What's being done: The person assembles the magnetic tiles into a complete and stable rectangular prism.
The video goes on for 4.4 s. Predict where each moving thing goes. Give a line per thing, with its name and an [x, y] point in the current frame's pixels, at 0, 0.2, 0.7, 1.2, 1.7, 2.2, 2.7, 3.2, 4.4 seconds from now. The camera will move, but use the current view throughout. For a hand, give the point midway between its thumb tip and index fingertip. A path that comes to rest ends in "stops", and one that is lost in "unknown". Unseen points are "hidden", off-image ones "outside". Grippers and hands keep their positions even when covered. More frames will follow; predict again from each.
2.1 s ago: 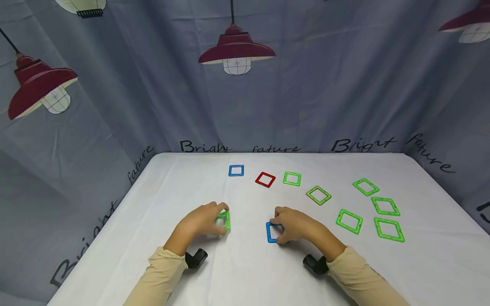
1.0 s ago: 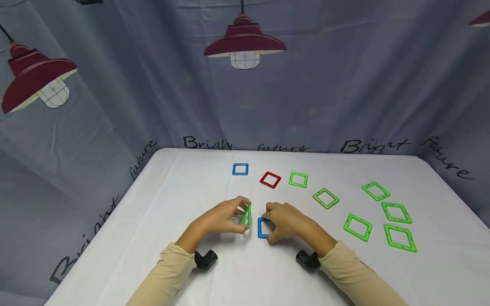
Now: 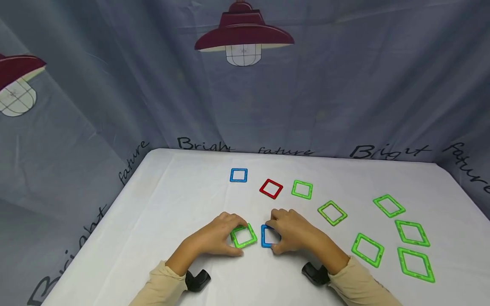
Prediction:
blue square magnetic tile: [239, 175] [239, 175] [239, 175] [239, 175] [240, 174] [239, 183] [233, 211] [236, 230] [237, 229]
left hand: [251, 239] [254, 240] [258, 236] [261, 234] [255, 178] [249, 183] [245, 211] [243, 233] [242, 234]
right hand: [276, 237] [277, 237] [276, 238] [276, 238] [276, 238] [277, 238] [276, 237] [276, 236] [270, 219]

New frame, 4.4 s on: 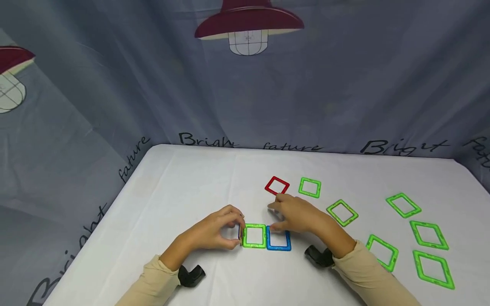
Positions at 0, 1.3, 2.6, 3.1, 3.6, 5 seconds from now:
red and green square magnetic tile: [277, 186] [273, 195] [258, 213] [255, 218] stops
left hand: [246, 236] [252, 232] [249, 219] [249, 219] [251, 223] [251, 227]
right hand: [275, 220] [282, 201] [267, 216] [265, 218] [264, 217] [315, 184]

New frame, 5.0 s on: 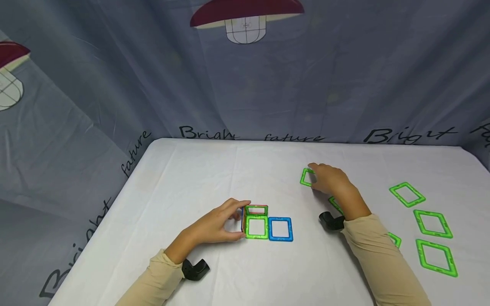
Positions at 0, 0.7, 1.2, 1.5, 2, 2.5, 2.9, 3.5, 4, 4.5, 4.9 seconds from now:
green square magnetic tile: [310, 178] [273, 196] [256, 213] [255, 216] stops
right hand: [317, 176] [277, 197] [261, 215] [258, 217] [258, 218] [259, 221] [259, 222] [266, 219] [302, 207] [349, 194] [358, 197]

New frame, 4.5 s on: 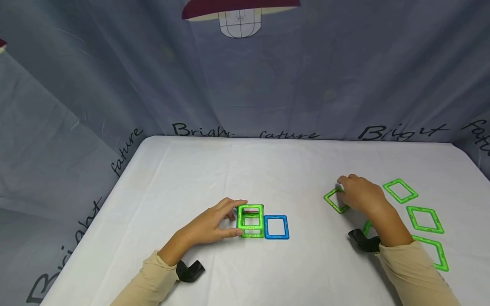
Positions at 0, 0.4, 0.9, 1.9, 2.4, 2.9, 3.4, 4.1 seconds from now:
green square magnetic tile with red backing: [338, 200] [339, 200] [338, 202] [283, 199] [275, 208] stops
right hand: [344, 191] [353, 194] [350, 194] [291, 195] [281, 205] [281, 206] [281, 208] [334, 177]

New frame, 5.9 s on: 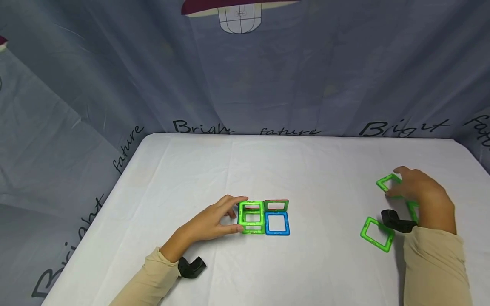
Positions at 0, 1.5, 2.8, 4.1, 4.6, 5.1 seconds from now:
green square magnetic tile: [393, 185] [279, 212] stops
right hand: [397, 182] [281, 214] [282, 215] [425, 209] unknown

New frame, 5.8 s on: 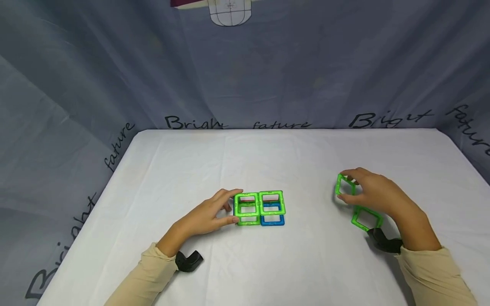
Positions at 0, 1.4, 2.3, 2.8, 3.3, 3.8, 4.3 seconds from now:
green square magnetic tile: [346, 188] [299, 203] [291, 205] [287, 206] stops
right hand: [346, 186] [299, 201] [292, 204] [289, 203] [305, 199] [364, 205] [381, 218]

